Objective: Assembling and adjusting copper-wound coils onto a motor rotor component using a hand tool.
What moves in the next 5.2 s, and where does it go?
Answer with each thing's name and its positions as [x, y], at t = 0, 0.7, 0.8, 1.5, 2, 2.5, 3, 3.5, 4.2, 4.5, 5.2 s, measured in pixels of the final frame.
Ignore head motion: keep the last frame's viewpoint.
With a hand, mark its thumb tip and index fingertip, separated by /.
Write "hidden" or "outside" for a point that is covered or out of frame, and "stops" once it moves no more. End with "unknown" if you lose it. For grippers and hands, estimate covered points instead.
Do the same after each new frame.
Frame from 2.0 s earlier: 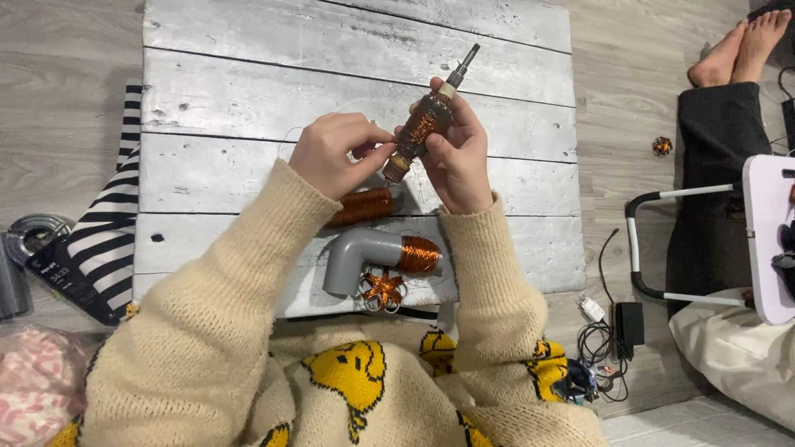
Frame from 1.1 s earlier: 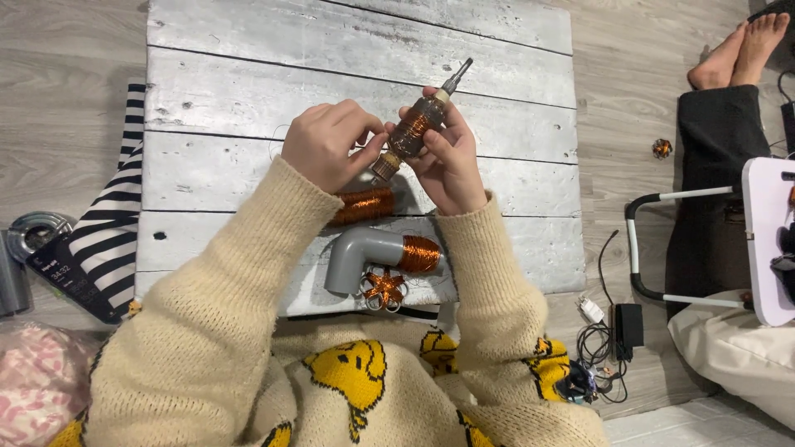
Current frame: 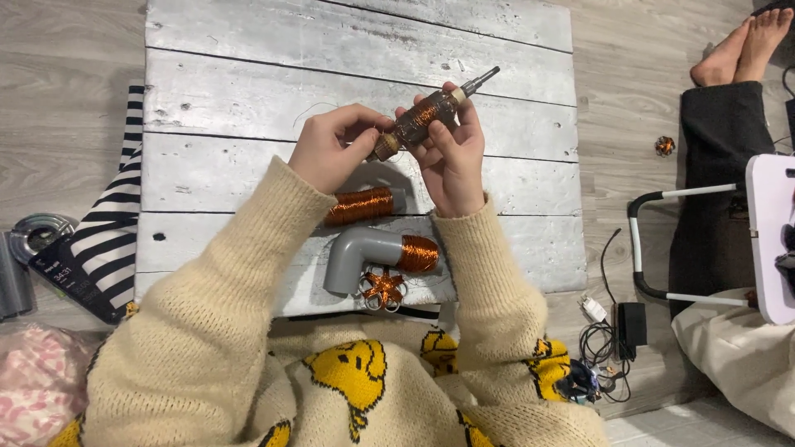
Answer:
copper-wound motor rotor with metal shaft: [424, 118] [416, 121] [416, 122] [421, 120] [415, 122] [412, 122] [399, 124] [404, 120] [392, 111] [383, 102] [370, 84]
left hand: [372, 140]/[388, 127] [402, 151]/[389, 108] [402, 150]/[388, 111] [385, 136]/[390, 112] [395, 143]/[394, 118] [396, 151]/[389, 113] [391, 149]/[385, 114] [388, 148]/[385, 103] [384, 134]/[372, 82] [382, 126]/[363, 78] [366, 108]/[348, 71]
right hand: [432, 127]/[447, 86] [424, 127]/[453, 98] [422, 130]/[450, 99] [435, 127]/[457, 99] [424, 128]/[448, 101] [424, 125]/[445, 101] [409, 129]/[427, 94] [399, 133]/[422, 91] [404, 135]/[428, 92] [402, 132]/[406, 106] [417, 147]/[412, 148]

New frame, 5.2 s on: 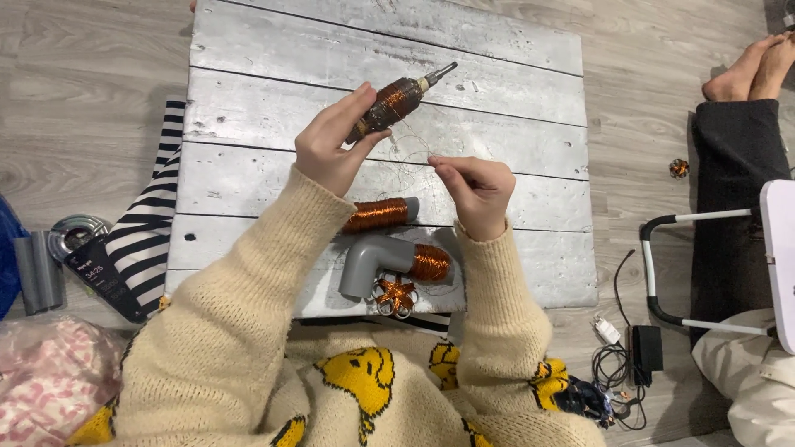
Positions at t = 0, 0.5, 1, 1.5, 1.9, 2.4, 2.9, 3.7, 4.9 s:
copper-wound motor rotor with metal shaft: [391, 103] [400, 107] [408, 122] [421, 133] [420, 136] [421, 143] [432, 144] [432, 146] [432, 155]
left hand: [387, 124]/[372, 91] [395, 130]/[382, 96] [398, 143]/[395, 114] [406, 151]/[412, 126] [406, 153]/[410, 130] [412, 161]/[395, 152] [406, 150]/[408, 134] [411, 150]/[406, 136] [398, 166]/[401, 160]
right hand: [433, 161]/[429, 162] [411, 154]/[403, 127] [428, 151]/[411, 132] [414, 162]/[418, 122] [419, 157]/[418, 131] [407, 165]/[415, 155] [408, 159]/[419, 166] [407, 157]/[414, 154] [428, 167]/[422, 164]

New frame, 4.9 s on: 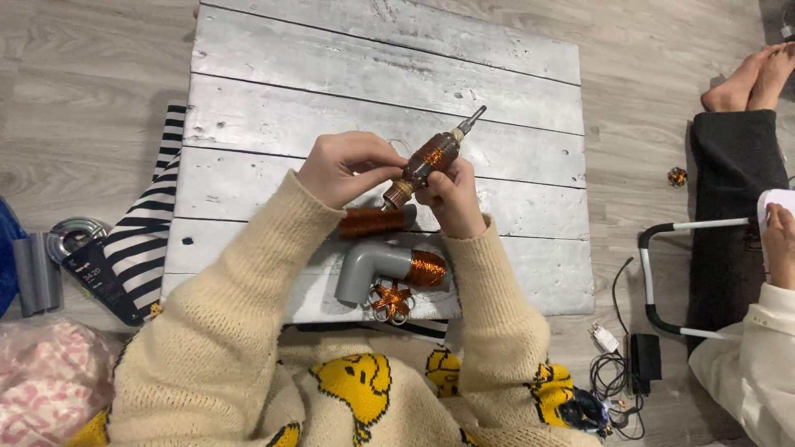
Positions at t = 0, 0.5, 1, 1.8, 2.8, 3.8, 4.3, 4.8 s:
copper-wound motor rotor with metal shaft: [432, 159] [433, 153] [427, 156] [425, 150] [416, 148] [428, 147] [422, 151] [416, 160]
left hand: [399, 169]/[402, 164] [397, 172]/[399, 170] [397, 180]/[396, 176] [387, 175]/[390, 166] [386, 169]/[386, 165] [391, 164]/[392, 168] [395, 168]/[390, 172] [389, 176]/[383, 171]
right hand: [429, 171]/[423, 168] [439, 161]/[427, 164] [422, 165]/[424, 170] [403, 162]/[416, 159] [407, 162]/[412, 159] [426, 157]/[423, 156] [421, 160]/[415, 158] [420, 166]/[417, 174]

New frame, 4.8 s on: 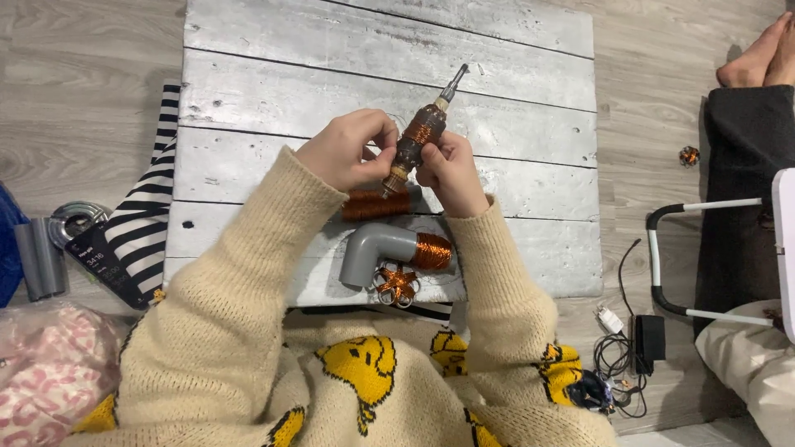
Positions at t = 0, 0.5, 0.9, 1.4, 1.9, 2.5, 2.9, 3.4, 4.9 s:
left hand: [393, 153]/[387, 147] [398, 155]/[393, 151] [400, 140]/[399, 138] [402, 156]/[402, 153] [398, 152]/[401, 145] [395, 152]/[398, 150] [395, 152]/[395, 148] [397, 161]/[393, 158] [416, 150]/[404, 164]
right hand: [425, 142]/[422, 151] [428, 144]/[422, 156] [440, 124]/[434, 147] [442, 139]/[421, 148] [442, 132]/[420, 147] [437, 143]/[414, 148] [439, 138]/[416, 140] [439, 138]/[414, 150] [412, 160]/[422, 143]

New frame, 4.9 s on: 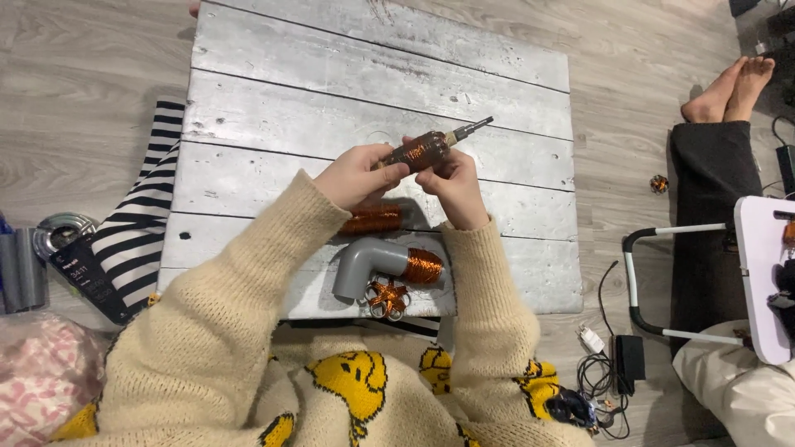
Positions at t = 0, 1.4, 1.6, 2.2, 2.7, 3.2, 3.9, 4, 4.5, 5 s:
copper-wound motor rotor with metal shaft: [420, 153] [387, 117] [382, 110] [381, 106] [407, 127] [408, 130] [411, 132] [412, 132] [409, 132] [412, 138]
left hand: [409, 162]/[397, 176] [384, 139]/[366, 110] [379, 132]/[362, 96] [380, 132]/[365, 90] [395, 138]/[398, 119] [381, 124]/[410, 125] [389, 138]/[407, 120] [390, 139]/[409, 123] [392, 143]/[406, 127] [384, 136]/[409, 128]
right hand: [405, 171]/[414, 156] [430, 160]/[426, 167] [425, 160]/[418, 169] [422, 157]/[411, 195] [394, 167]/[399, 152] [391, 168]/[395, 157] [414, 156]/[414, 161] [413, 157]/[413, 162] [413, 155]/[413, 157] [417, 158]/[419, 162]

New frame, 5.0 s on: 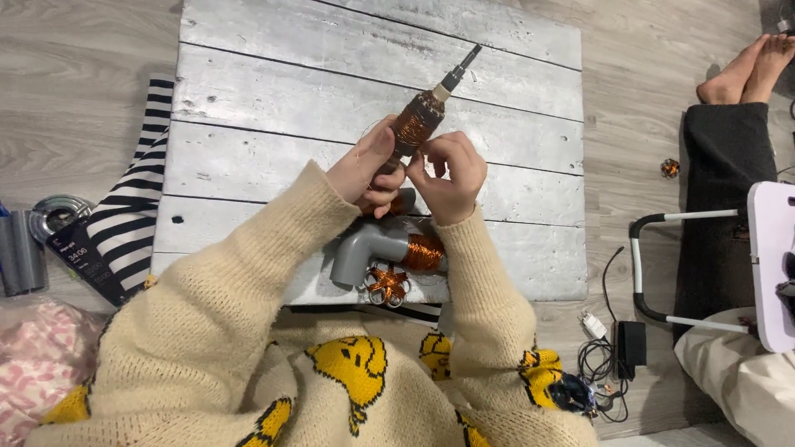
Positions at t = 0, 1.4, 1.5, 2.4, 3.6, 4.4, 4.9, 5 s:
copper-wound motor rotor with metal shaft: [416, 123] [378, 75] [385, 87] [361, 67] [396, 105] [410, 114] [404, 107] [400, 106]
left hand: [387, 120]/[414, 113] [361, 88]/[373, 80] [369, 98]/[377, 93] [364, 93]/[347, 52] [386, 130]/[374, 83] [404, 139]/[387, 106] [398, 132]/[376, 99] [402, 134]/[377, 125]
right hand: [421, 144]/[423, 149] [504, 160]/[475, 173] [513, 156]/[477, 170] [531, 157]/[512, 168] [392, 130]/[451, 92] [405, 131]/[453, 129] [404, 128]/[444, 132] [402, 124]/[440, 131]

